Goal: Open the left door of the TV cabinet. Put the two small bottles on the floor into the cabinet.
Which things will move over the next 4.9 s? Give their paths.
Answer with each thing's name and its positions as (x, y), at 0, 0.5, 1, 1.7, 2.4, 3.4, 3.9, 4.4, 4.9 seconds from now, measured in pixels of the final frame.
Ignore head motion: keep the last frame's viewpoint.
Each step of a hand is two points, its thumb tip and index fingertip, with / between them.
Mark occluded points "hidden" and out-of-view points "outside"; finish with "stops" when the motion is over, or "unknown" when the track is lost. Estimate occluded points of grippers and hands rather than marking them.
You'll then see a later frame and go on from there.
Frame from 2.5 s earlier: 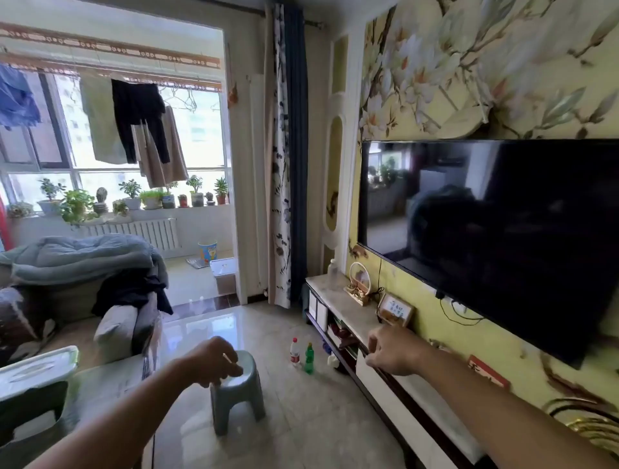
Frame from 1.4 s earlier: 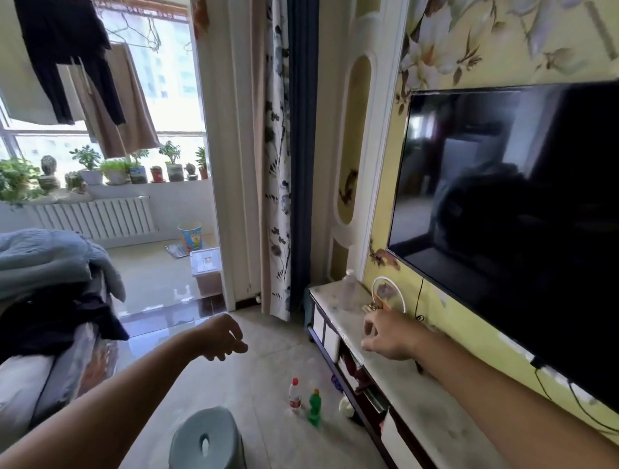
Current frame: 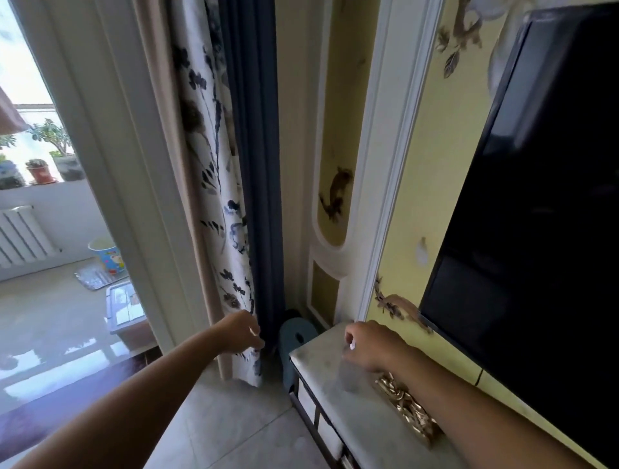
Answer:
white cabinet door with brown trim: (318, 419) (318, 419) (318, 419) (318, 419) (318, 411) (299, 422) (267, 411) (265, 401) (264, 397)
left hand: (262, 341)/(259, 332) (284, 310)/(288, 309) (294, 343)/(298, 340) (296, 426)/(298, 423) (308, 443)/(310, 436) (303, 435)/(298, 427) (255, 413)/(262, 405) (247, 410)/(255, 393) outside/(284, 465)
right hand: (345, 349)/(348, 343) (335, 325)/(339, 326) (326, 359)/(329, 358) (313, 449)/(315, 448) (319, 449)/(342, 441) outside/(301, 459) outside/(272, 456) outside/(282, 459) outside

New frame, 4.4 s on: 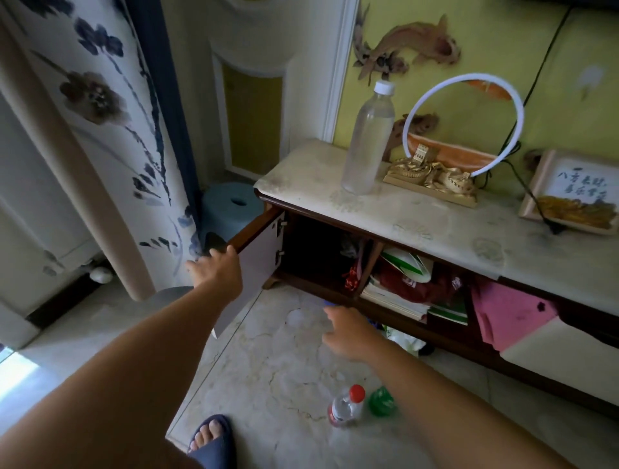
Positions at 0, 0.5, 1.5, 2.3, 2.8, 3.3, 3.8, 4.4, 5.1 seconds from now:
small clear bottle with red cap: (346, 406) (346, 406) (346, 406) (344, 404) (313, 349) (309, 266) (303, 251) (308, 237) (306, 237)
small green bottle with yellow cap: (382, 401) (382, 401) (382, 401) (396, 390) (380, 378) (357, 380) (350, 350) (340, 343) (338, 322)
left hand: (230, 279)/(230, 251) (346, 379)/(328, 319) (366, 424)/(335, 378) (357, 413)/(347, 393) (330, 360)/(314, 343) (318, 271)/(306, 267) (311, 257)/(301, 255) (315, 239)/(308, 237) (306, 262)/(303, 261)
right hand: (327, 329)/(327, 308) (361, 347)/(355, 313) (387, 400)/(411, 363) (382, 396)/(396, 378) (368, 390)/(380, 373) (343, 387)/(352, 373) (341, 362)/(346, 341) (328, 354)/(333, 336) (328, 330)/(337, 313)

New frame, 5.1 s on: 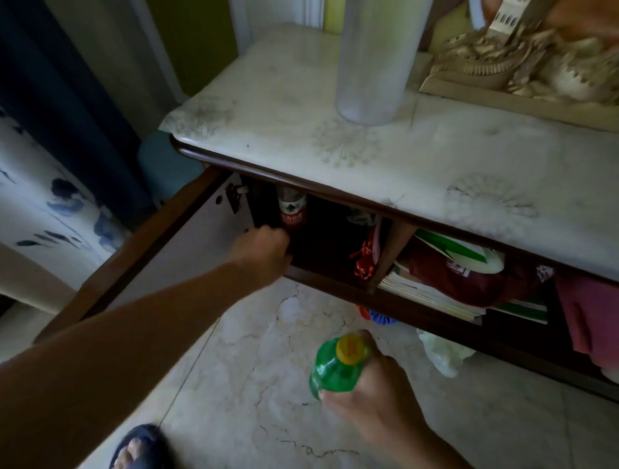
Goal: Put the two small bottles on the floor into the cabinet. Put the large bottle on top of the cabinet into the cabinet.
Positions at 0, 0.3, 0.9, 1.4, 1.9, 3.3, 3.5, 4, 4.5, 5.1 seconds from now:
white cabinet door with brown trim: (164, 259) (164, 259) (169, 281) (174, 276) (175, 278) (173, 286) stops
small green bottle with yellow cap: (338, 367) (331, 323) (318, 241) (319, 220) (317, 208) (301, 203) (301, 203) (301, 203) (301, 203) hidden
large clear bottle with white cap: (379, 56) (379, 56) (379, 56) (379, 56) (379, 56) (379, 56) (379, 56) outside (333, 21) (258, 214)
left hand: (286, 253)/(282, 249) (152, 237)/(156, 203) (140, 261)/(150, 223) (145, 265)/(156, 228) (143, 265)/(154, 226) (141, 257)/(149, 217) (139, 258)/(149, 217) (136, 262)/(148, 225) (133, 255)/(145, 217) (136, 258)/(144, 220)
right hand: (320, 387)/(337, 351) (303, 346)/(328, 318) (292, 255)/(314, 242) (298, 225)/(322, 212) (305, 207)/(324, 198) outside outside outside (255, 22)/outside (181, 258)/(248, 177)

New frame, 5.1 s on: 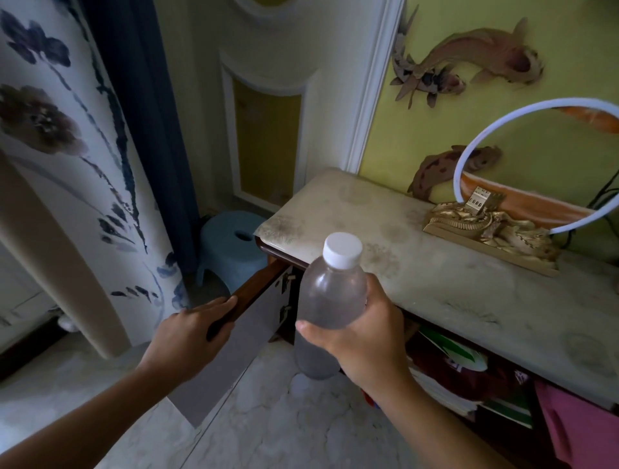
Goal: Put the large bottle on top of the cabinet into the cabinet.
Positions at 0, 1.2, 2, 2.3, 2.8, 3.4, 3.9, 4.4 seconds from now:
white cabinet door with brown trim: (237, 343) (245, 331) (248, 331) stops
large clear bottle with white cap: (331, 305) (329, 333) (331, 324) (329, 319) (328, 311) (326, 308) (326, 304) (327, 302)
right hand: (297, 328)/(335, 285) (312, 339)/(338, 312) (311, 330)/(338, 305) (312, 326)/(335, 304) (308, 315)/(332, 304) (311, 309)/(332, 304) (310, 307)/(331, 304) (310, 314)/(336, 318)

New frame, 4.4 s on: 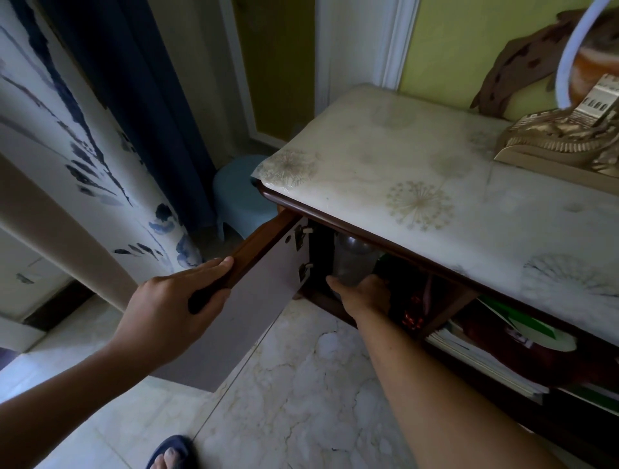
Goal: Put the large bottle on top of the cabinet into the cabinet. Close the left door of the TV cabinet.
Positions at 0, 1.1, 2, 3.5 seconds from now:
white cabinet door with brown trim: (244, 303) (289, 348) (382, 313) (374, 289)
large clear bottle with white cap: (353, 261) (365, 289) hidden hidden
left hand: (229, 293)/(237, 258) (288, 305)/(286, 281) (401, 278)/(387, 288) (386, 283)/(390, 276)
right hand: (329, 276)/(363, 280) (316, 397)/(336, 361) (460, 334)/(459, 354) (460, 292)/(456, 319)

